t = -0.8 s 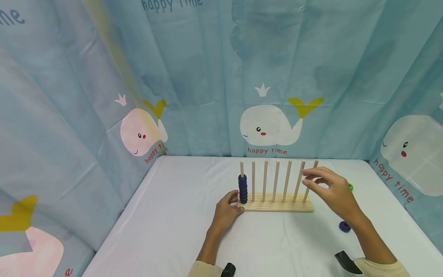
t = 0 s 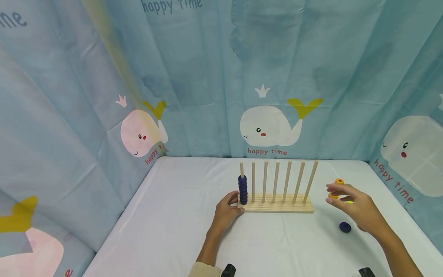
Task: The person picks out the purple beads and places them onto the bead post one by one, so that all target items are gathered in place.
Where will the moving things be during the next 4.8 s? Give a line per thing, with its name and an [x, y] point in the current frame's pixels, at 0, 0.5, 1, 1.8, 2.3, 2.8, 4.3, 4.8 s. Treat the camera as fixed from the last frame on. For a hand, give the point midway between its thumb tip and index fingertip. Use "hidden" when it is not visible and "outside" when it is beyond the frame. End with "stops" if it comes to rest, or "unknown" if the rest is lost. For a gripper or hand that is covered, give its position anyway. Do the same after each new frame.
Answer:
purple bead: [345, 227] [345, 227] [345, 227] [344, 227] [345, 227] [344, 217] [332, 189] [330, 180]
right hand: [325, 194] [337, 203] [341, 210] [340, 225] [340, 228] [341, 218] [329, 191] [327, 182]

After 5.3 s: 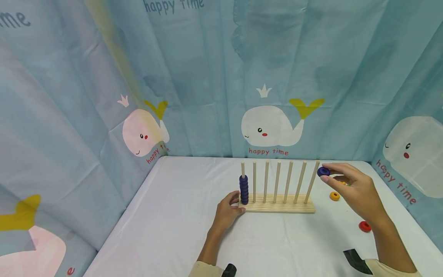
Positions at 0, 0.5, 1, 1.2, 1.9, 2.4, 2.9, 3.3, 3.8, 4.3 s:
purple bead: [323, 172] [310, 167] [293, 162] [288, 161] [275, 159] [264, 159] [255, 159] [250, 161] [244, 161] [243, 173]
right hand: [321, 174] [307, 170] [290, 164] [286, 163] [272, 161] [260, 160] [251, 160] [245, 162] [240, 162] [241, 163]

